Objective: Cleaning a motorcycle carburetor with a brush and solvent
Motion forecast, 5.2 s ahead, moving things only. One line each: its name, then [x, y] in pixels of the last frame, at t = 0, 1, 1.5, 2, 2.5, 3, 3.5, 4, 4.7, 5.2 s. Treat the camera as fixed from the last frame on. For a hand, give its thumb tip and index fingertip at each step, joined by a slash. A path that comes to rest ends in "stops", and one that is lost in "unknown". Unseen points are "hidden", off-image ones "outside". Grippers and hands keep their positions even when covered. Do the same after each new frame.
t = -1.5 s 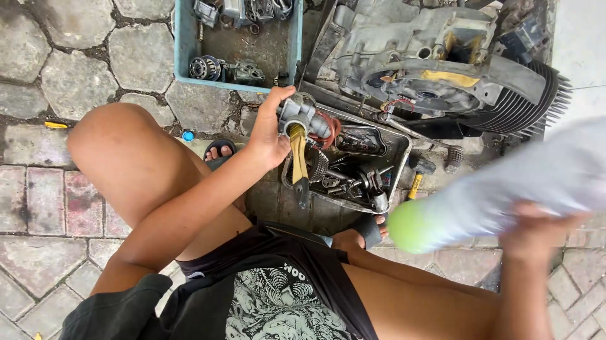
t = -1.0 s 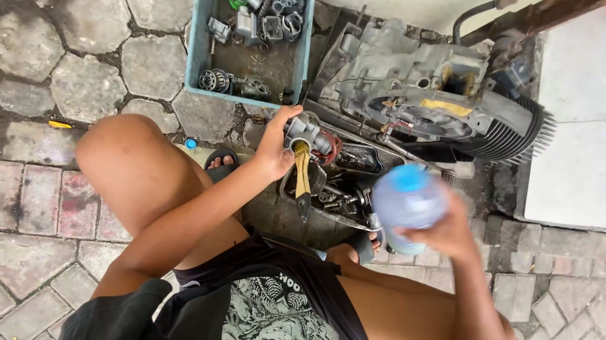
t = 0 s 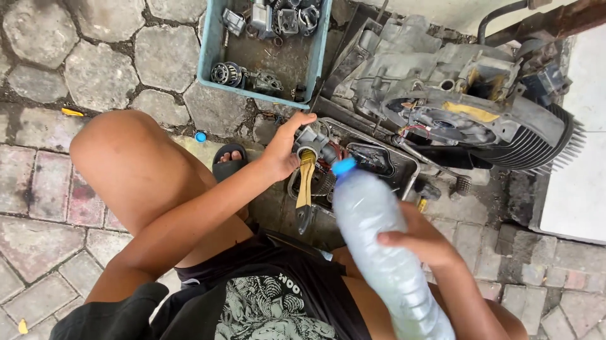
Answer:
metal carburetor with red hoses: [312, 144] [320, 162] [324, 172] [329, 174] [322, 176] [321, 165] [331, 143] [344, 136] [359, 133] [377, 123]
paintbrush with black-tipped wooden handle: [305, 189] [293, 204] [294, 210] [298, 207] [266, 191] [257, 178] [285, 182] [328, 178] [352, 160] [366, 144]
clear plastic bottle with blue cap: [385, 251] [392, 255] [390, 251] [393, 250] [392, 251] [393, 252] [390, 256] [395, 250] [394, 249] [406, 239]
left hand: [315, 115]/[313, 123] [335, 144]/[337, 147] [343, 153]/[337, 154] [351, 154]/[341, 153] [341, 158]/[344, 159] [325, 151]/[337, 156] [333, 124]/[339, 128] [342, 113]/[344, 121] [351, 107]/[352, 116] [361, 96]/[365, 108]
right hand: [380, 219]/[396, 188] [368, 253]/[365, 209] [370, 248]/[368, 213] [378, 247]/[376, 219] [375, 248]/[375, 224] [374, 245]/[376, 228] [368, 247]/[368, 230] [375, 229]/[378, 214] [373, 225]/[378, 210] [385, 218]/[389, 194]

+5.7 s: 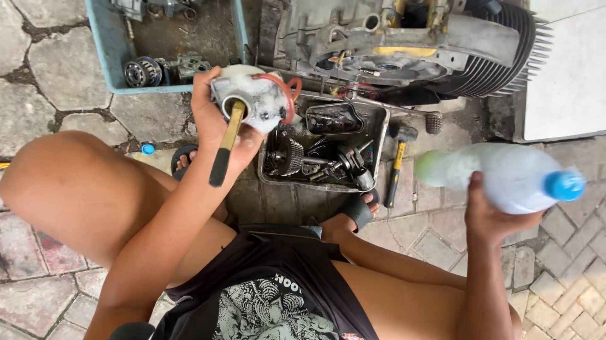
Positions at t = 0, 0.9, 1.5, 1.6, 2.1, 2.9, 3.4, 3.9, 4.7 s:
metal carburetor with red hoses: [249, 97] [237, 120] [256, 121] [266, 128] [292, 126] [300, 149] [304, 161] [287, 180] [294, 163]
paintbrush with black-tipped wooden handle: [227, 141] [238, 168] [263, 170] [275, 182] [328, 208] [362, 194] [398, 183] [394, 202] [367, 207]
clear plastic bottle with blue cap: [497, 177] [464, 111] [454, 114] stops
left hand: [226, 70]/[249, 73] [199, 92]/[222, 96] [218, 93]/[234, 102] [239, 102]/[244, 116] [277, 104]/[290, 112] [302, 121]/[304, 123] [301, 143]/[306, 134] [279, 162]/[313, 156] [290, 138]/[318, 138]
right hand: [466, 179]/[534, 189] [450, 107]/[497, 110] [418, 198]/[437, 166] [338, 224]/[356, 154] [328, 213]/[322, 198] [354, 188]/[342, 188] [388, 181]/[375, 179] [388, 206]/[370, 205] [371, 208]/[357, 198]

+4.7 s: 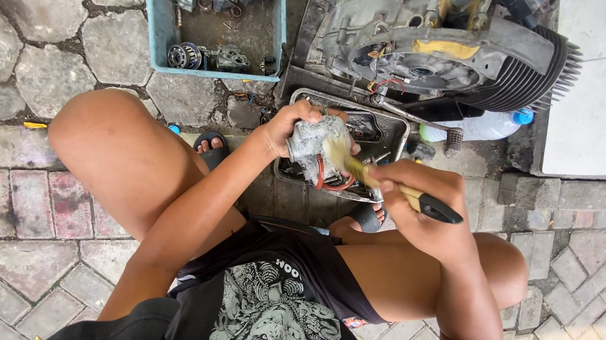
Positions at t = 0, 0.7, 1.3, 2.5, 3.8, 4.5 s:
metal carburetor with red hoses: [317, 144] [317, 148] [317, 146] [276, 146] [319, 81] [328, 99]
paintbrush with black-tipped wooden handle: [390, 182] [392, 174] [389, 187] [386, 183] [374, 152] [393, 162]
left hand: [318, 118]/[343, 124] [324, 127]/[343, 122] [323, 131]/[336, 127] [272, 123]/[301, 135] [293, 43]/[307, 49] [314, 58]/[329, 73]
right hand: [395, 181]/[380, 173] [390, 177]/[375, 171] [387, 177]/[371, 176] [399, 169]/[381, 170] [382, 154]/[372, 140] [390, 150]/[376, 149]

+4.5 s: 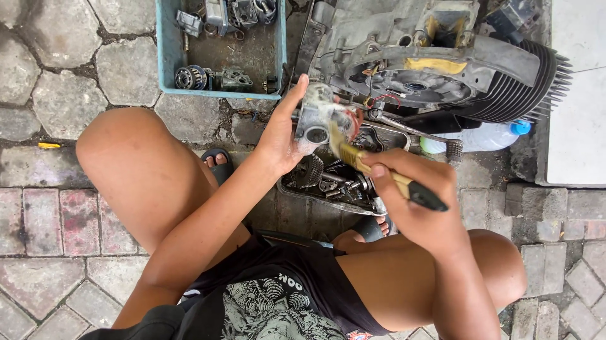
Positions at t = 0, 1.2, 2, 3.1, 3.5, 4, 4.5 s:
metal carburetor with red hoses: [323, 115] [308, 99] [316, 120] [309, 113] [308, 113] [309, 116] [304, 117]
paintbrush with black-tipped wooden handle: [384, 174] [334, 182] [340, 193] [375, 182] [378, 180] [367, 187] [357, 196]
left hand: [307, 78]/[324, 91] [277, 72]/[298, 82] [299, 85]/[309, 91] [305, 91]/[296, 81] [305, 93]/[289, 83] [301, 95]/[284, 90] [312, 107]/[299, 98]
right hand: [381, 163]/[367, 162] [334, 187]/[323, 174] [334, 192]/[325, 181] [381, 179]/[365, 177] [391, 172]/[374, 171] [373, 181]/[357, 176] [342, 193]/[330, 181]

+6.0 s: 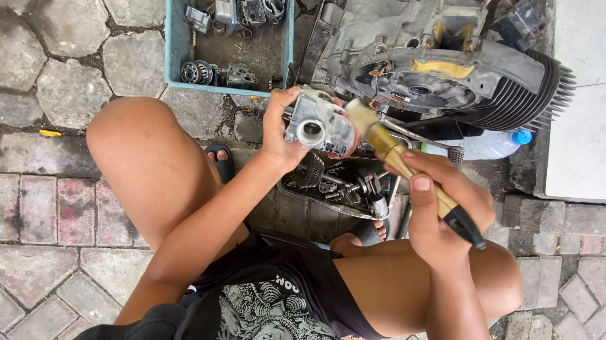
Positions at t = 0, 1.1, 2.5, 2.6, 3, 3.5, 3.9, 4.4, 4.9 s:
metal carburetor with red hoses: [319, 123] [318, 132] [295, 169] [295, 170] [303, 161] [304, 153] [308, 157] [302, 156] [303, 161]
paintbrush with black-tipped wooden handle: [413, 173] [391, 199] [381, 212] [394, 206] [383, 211] [385, 206] [406, 201] [400, 197] [401, 204]
left hand: [298, 92]/[324, 99] [303, 113]/[329, 113] [294, 163]/[307, 150] [297, 148]/[329, 166] [303, 143]/[336, 155] [303, 124]/[334, 146] [304, 127]/[314, 144] [298, 125]/[320, 146] [299, 139]/[336, 156]
right hand: [405, 179]/[393, 172] [385, 194]/[374, 185] [389, 204]/[374, 198] [383, 208]/[369, 204] [383, 206]/[370, 198] [385, 199]/[371, 192] [394, 198]/[378, 196] [394, 196]/[378, 188] [390, 200]/[372, 196]

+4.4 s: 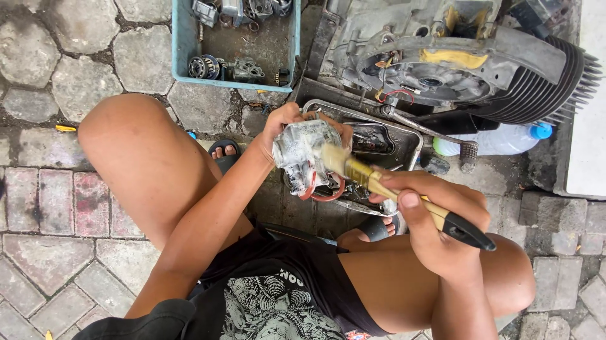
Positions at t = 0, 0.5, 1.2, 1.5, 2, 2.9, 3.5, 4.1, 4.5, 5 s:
metal carburetor with red hoses: [305, 151] [306, 157] [305, 165] [312, 156] [319, 131] [342, 113] [333, 91] [324, 94] [333, 89] [350, 71]
paintbrush with black-tipped wooden handle: [403, 195] [404, 203] [393, 196] [384, 190] [375, 175] [386, 174] [375, 173] [369, 160] [402, 162] [376, 161]
left hand: [301, 120]/[323, 141] [302, 135]/[340, 151] [301, 151]/[332, 145] [313, 135]/[327, 120] [327, 108]/[307, 100] [332, 112]/[327, 115] [304, 87]/[324, 97] [276, 87]/[323, 98] [286, 65]/[340, 91] [315, 62]/[320, 79]
right hand: [397, 194]/[380, 186] [393, 198]/[375, 194] [390, 193]/[374, 191] [382, 192]/[369, 188] [363, 179]/[353, 169] [379, 178]/[371, 168] [368, 180]/[370, 160] [366, 188]/[366, 146] [400, 166]/[387, 137] [375, 174]/[365, 149]

